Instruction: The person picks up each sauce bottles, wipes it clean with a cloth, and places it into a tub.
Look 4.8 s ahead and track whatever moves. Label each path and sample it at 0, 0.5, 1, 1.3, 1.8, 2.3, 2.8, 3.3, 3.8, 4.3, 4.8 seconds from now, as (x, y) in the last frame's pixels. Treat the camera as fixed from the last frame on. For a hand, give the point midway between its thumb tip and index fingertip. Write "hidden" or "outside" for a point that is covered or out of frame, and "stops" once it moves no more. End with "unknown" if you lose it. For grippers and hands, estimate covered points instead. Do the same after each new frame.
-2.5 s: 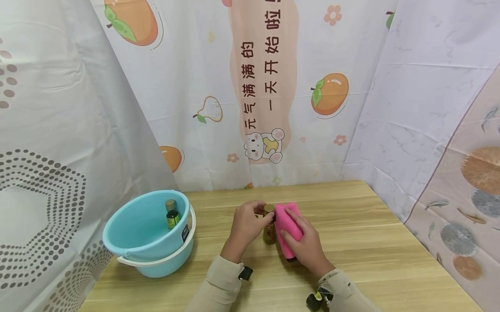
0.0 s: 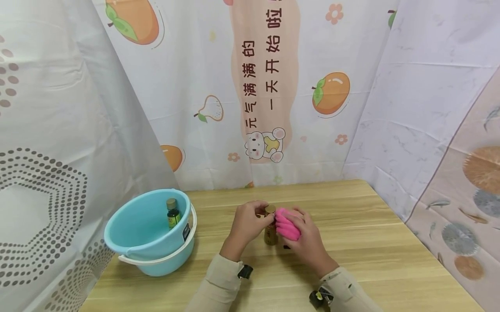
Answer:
right hand: (279, 226) (279, 231) (278, 233) (279, 232) (282, 226) (282, 225) (280, 229) (279, 234) (279, 237) (281, 230) (282, 226)

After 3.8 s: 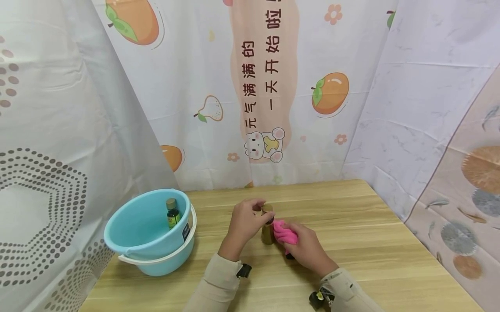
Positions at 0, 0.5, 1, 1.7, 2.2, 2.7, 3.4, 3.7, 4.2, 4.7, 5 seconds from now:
right hand: (278, 237) (280, 229) (282, 225) (282, 231) (280, 235) (279, 231) (282, 226) (283, 230) (281, 234) stops

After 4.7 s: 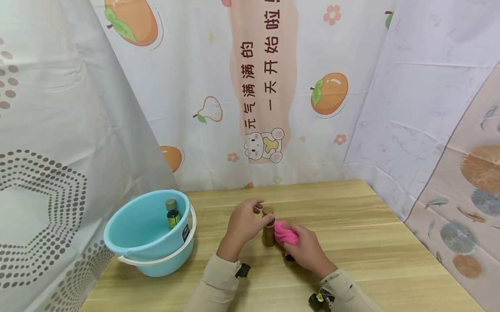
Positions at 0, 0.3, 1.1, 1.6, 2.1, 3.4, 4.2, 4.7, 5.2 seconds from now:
pink cloth: (286, 234) (286, 233) (290, 225) (288, 227) (287, 229) (290, 227) (288, 228) (287, 229) (285, 234)
right hand: (281, 239) (280, 236) (283, 225) (283, 231) (282, 233) (283, 225) (282, 229) (283, 230) (279, 235)

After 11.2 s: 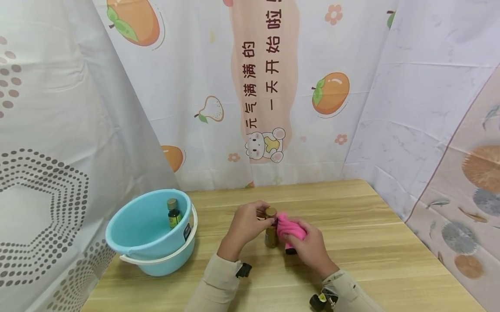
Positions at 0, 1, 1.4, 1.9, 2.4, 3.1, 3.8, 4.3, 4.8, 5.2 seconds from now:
right hand: (284, 229) (284, 233) (284, 235) (283, 241) (282, 237) (285, 226) (286, 234) (284, 237) (282, 241) (283, 235)

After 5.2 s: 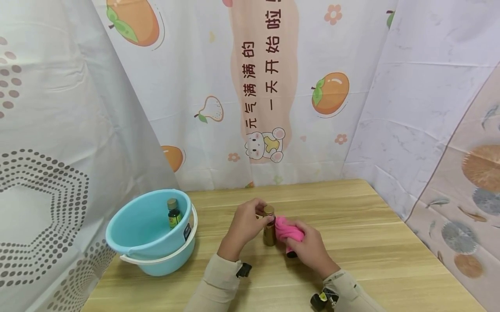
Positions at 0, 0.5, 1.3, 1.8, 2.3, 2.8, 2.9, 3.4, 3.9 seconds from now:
right hand: (282, 234) (286, 226) (284, 235) (281, 244) (280, 240) (285, 226) (286, 224) (284, 226) (284, 231)

